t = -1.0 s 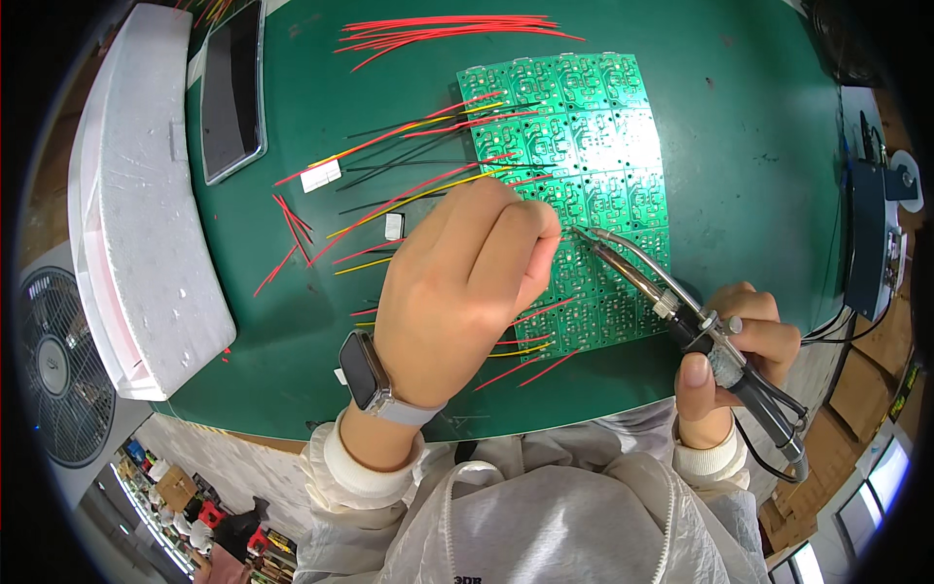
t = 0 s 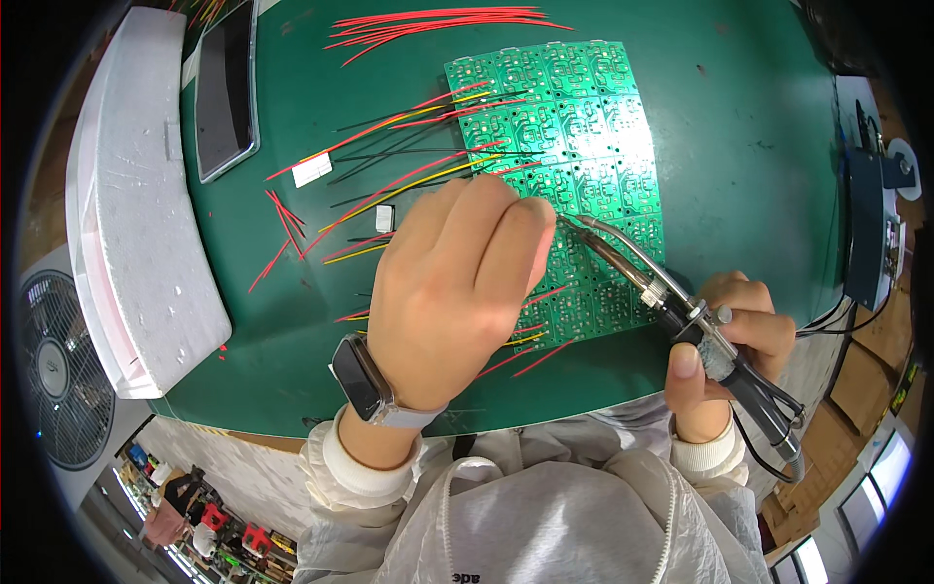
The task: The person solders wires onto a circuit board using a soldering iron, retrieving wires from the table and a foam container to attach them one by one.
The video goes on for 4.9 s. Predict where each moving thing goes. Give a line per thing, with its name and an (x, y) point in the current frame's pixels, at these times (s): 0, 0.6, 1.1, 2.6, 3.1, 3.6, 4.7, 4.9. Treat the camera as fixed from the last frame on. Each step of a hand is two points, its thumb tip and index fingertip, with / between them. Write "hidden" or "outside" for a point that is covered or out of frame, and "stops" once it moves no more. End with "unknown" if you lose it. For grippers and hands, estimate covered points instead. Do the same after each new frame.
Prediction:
soldering iron with solder feeder: (689, 324) (688, 321) (678, 326) (685, 323) (681, 324) (681, 321) (774, 233) (768, 233)
green circuit board panel: (572, 190) (572, 190) (572, 190) (572, 190) (572, 190) (572, 190) (567, 177) (562, 157)
left hand: (511, 223)/(526, 220) (516, 223)/(525, 216) (526, 233)/(525, 226) (523, 226)/(530, 220) (519, 224)/(535, 217) (520, 221)/(533, 217) (606, 333)/(634, 290) (599, 314)/(624, 271)
right hand: (662, 347)/(728, 321) (663, 346)/(727, 323) (653, 349)/(717, 330) (658, 349)/(721, 329) (657, 349)/(719, 329) (658, 348)/(719, 327) (764, 251)/(795, 238) (758, 252)/(789, 236)

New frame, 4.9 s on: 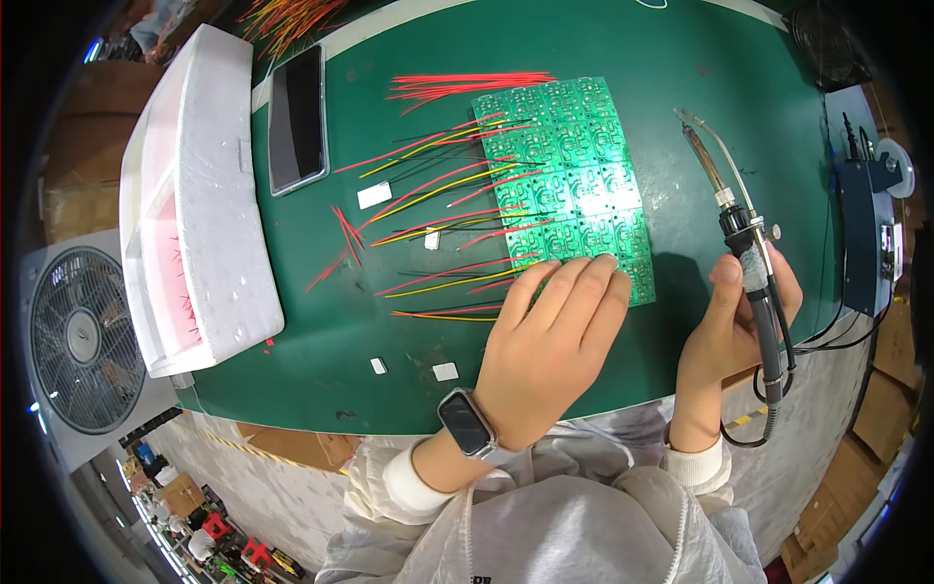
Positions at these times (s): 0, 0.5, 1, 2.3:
bundle of red wires: (467, 83) (503, 74) (491, 81) (458, 82)
left hand: (600, 322)/(617, 282) (496, 76)/(495, 63) (476, 69)/(468, 63) (177, 265)/(176, 270)
right hand: (732, 259)/(763, 244) (723, 258)/(761, 245) (717, 260)/(756, 245) (710, 227)/(736, 214)

